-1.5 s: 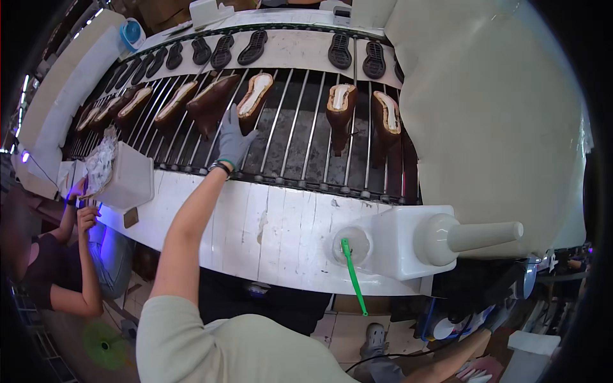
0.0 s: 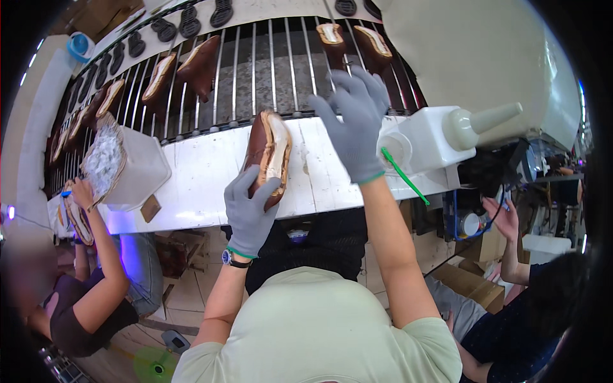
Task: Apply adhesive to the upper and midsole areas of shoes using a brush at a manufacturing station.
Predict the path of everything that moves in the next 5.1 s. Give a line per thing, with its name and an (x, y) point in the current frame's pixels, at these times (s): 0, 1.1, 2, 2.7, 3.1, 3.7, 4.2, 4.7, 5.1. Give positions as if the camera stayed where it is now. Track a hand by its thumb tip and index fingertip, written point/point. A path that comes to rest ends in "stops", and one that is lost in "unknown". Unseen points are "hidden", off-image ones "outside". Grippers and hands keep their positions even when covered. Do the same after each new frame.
brown leather ankle boot: (267, 158) (282, 166) (296, 205) (301, 205) (303, 206) (304, 206) (297, 204) (302, 202) (303, 219)
green glue brush: (404, 175) (401, 169) (315, 233) (335, 167) (334, 198) (331, 204) (335, 208) (332, 188) (329, 237)
left hand: (272, 196)/(274, 180) (286, 164)/(268, 143) (312, 210)/(277, 197) (317, 216)/(282, 207) (318, 214)/(287, 206) (320, 213)/(289, 207) (319, 208)/(278, 191) (315, 199)/(294, 176) (318, 229)/(312, 185)
right hand: (317, 104)/(330, 104) (404, 182)/(403, 179) (325, 243)/(319, 225) (343, 179)/(342, 169) (346, 206)/(341, 197) (341, 213)/(337, 200) (346, 220)/(343, 209) (346, 205)/(345, 189) (338, 243)/(333, 224)

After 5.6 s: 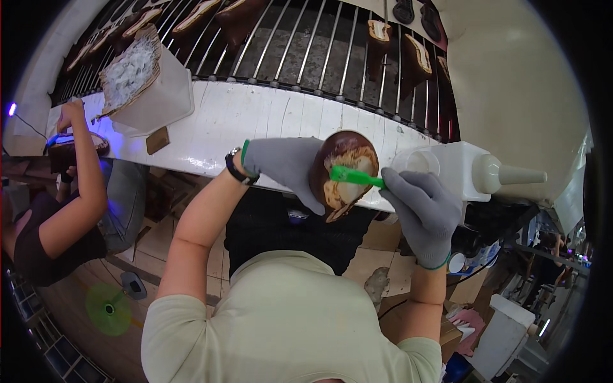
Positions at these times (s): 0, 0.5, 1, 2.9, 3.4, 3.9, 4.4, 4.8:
brown leather ankle boot: (345, 172) (347, 161) (348, 178) (330, 182) (333, 185) (332, 189) (328, 184) (329, 177)
green glue brush: (368, 180) (380, 142) (390, 178) (370, 175) (393, 125) (385, 158) (370, 194) (370, 182)
left hand: (327, 212)/(351, 174) (319, 194)/(355, 167) (323, 221)/(348, 174) (328, 156)/(333, 138) (341, 187)/(333, 136) (338, 183)/(337, 145) (330, 164)/(335, 141) (327, 149)/(333, 134)
right hand: (384, 191)/(386, 172) (399, 162)/(404, 144) (397, 197)/(406, 178) (378, 192)/(380, 173) (398, 151)/(402, 133) (399, 171)/(397, 153) (385, 204)/(380, 186) (381, 201)/(378, 182)

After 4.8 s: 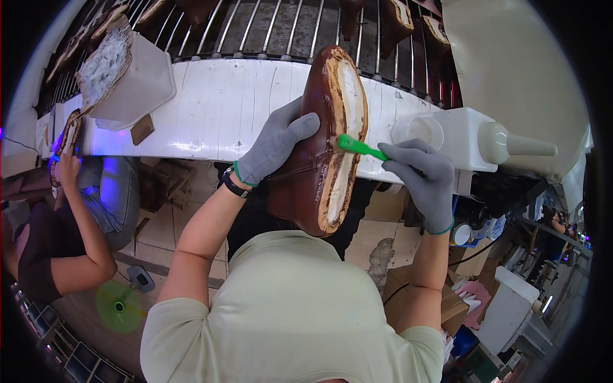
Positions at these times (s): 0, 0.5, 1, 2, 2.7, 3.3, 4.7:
brown leather ankle boot: (324, 148) (321, 145) (318, 171) (305, 208) (320, 180) (315, 160) (324, 168)
green glue brush: (370, 151) (365, 150) (360, 200) (347, 190) (365, 142) (364, 151) (379, 157)
left hand: (319, 117)/(325, 102) (315, 105)/(325, 100) (325, 115)/(339, 126) (338, 208)/(357, 203) (328, 126)/(346, 132) (308, 106)/(326, 113) (331, 142)/(330, 124)
right hand: (382, 173)/(378, 152) (381, 172)/(377, 152) (382, 204)/(370, 186) (370, 187)/(355, 171) (391, 166)/(384, 145) (391, 166)/(385, 146) (397, 163)/(392, 149)

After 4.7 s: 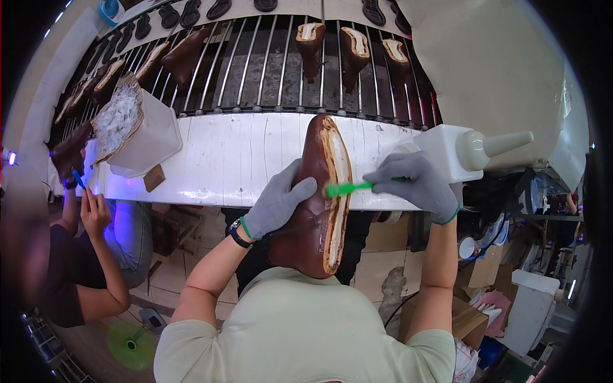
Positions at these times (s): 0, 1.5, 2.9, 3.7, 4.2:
brown leather ankle boot: (314, 203) (271, 142) (243, 142) (280, 157) (245, 102)
green glue brush: (359, 187) (307, 168) (279, 166) (358, 142) (366, 144)
left hand: (315, 180)/(317, 164) (281, 142)/(283, 125) (219, 124)/(235, 117) (284, 207)/(263, 152) (240, 130)/(245, 110)
right hand: (377, 190)/(370, 178) (301, 186)/(321, 137) (283, 167)/(293, 166) (346, 150)/(339, 147) (351, 148)/(343, 145)

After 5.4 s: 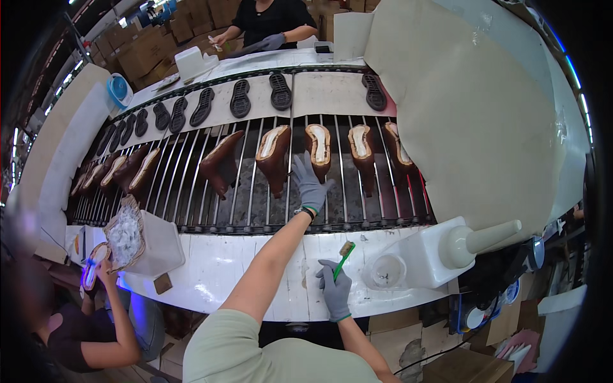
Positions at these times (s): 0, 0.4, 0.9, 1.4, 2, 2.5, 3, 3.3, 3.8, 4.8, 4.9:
brown leather ankle boot: (221, 163) (221, 163) (221, 163) (219, 160) (213, 177) stops
brown leather ankle boot: (318, 151) (305, 155) (267, 262) (276, 277) (276, 277) (283, 279) (260, 310) (284, 318) stops
green glue brush: (340, 263) (339, 262) (362, 261) (359, 258) (383, 267) (390, 278) (381, 289) (305, 338) (313, 318) (330, 269) (331, 269)
left hand: (326, 176)/(303, 153) (312, 166)/(294, 150) (278, 302)/(282, 284) (229, 174)/(206, 175) (248, 228)/(244, 220) (287, 267)/(276, 256) (281, 314)/(263, 293) (265, 310)/(280, 299) (303, 322)/(277, 310) (314, 320)/(277, 311) (316, 321)/(275, 311)
right hand: (325, 268)/(320, 264) (327, 267)/(321, 262) (344, 261)/(341, 251) (341, 260)/(337, 252) (379, 288)/(385, 270) (394, 286)/(399, 287) (382, 296)/(373, 290) (318, 344)/(312, 329) (321, 328)/(320, 316) (336, 284)/(337, 279) (339, 281)/(341, 276)

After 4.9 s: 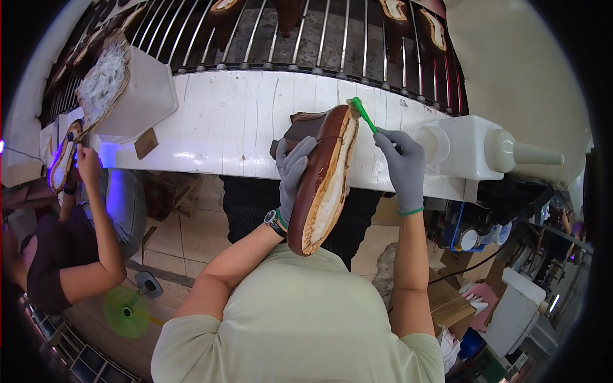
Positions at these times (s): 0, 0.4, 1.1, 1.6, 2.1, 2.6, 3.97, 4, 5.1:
brown leather ankle boot: (320, 176) (318, 177) (315, 180) (322, 191) (335, 176) (305, 129) (330, 154) (329, 155) (343, 171)
green glue brush: (370, 123) (355, 183) (332, 231) (340, 215) (371, 176) (448, 161) (374, 207) (374, 206) (397, 107)
left hand: (346, 184)/(307, 160) (339, 182)/(308, 158) (334, 178)/(320, 143) (319, 225)/(345, 163) (324, 218)/(352, 160) (295, 169)/(304, 130) (308, 123)/(327, 120) (309, 123)/(327, 120) (350, 181)/(331, 133)
right hand: (378, 138)/(378, 135) (366, 194)/(362, 180) (348, 234)/(345, 216) (369, 216)/(365, 199) (395, 189)/(403, 168) (447, 178)/(451, 170) (388, 220)/(388, 194) (388, 219)/(388, 194) (409, 128)/(410, 113)

